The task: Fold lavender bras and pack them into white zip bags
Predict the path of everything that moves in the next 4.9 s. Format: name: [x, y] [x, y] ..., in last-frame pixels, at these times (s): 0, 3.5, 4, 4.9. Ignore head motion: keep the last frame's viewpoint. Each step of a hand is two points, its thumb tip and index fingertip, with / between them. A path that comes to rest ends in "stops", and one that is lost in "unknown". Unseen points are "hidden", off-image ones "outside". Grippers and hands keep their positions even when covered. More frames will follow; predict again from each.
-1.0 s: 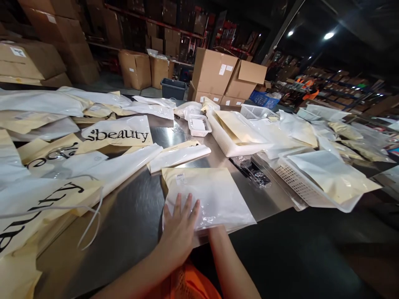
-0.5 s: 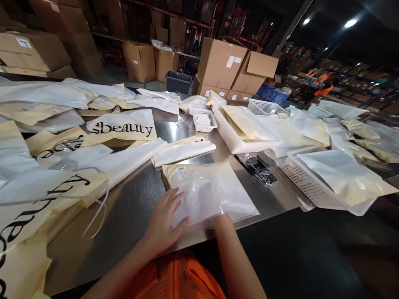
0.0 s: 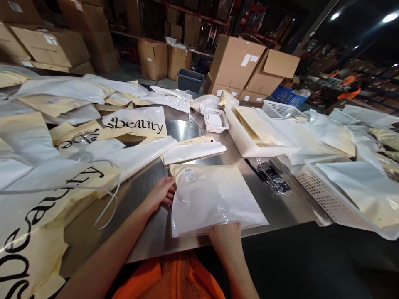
white and cream zip bag with sbeauty logo: [134, 123] [134, 123] [137, 121] [206, 177]
left hand: [176, 177]/[174, 181] [162, 153]/[152, 146] [152, 130]/[148, 125] [216, 165]/[217, 159]

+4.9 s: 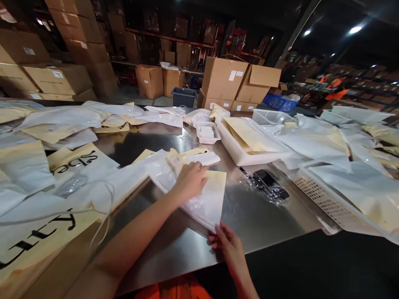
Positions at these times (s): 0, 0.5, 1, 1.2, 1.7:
white and cream zip bag with sbeauty logo: [195, 191] [204, 200] [215, 210] [213, 211] [224, 213]
left hand: [206, 177]/[207, 171] [208, 236]/[203, 253] [162, 208]/[155, 226] [167, 232]/[154, 250] [210, 235]/[202, 232]

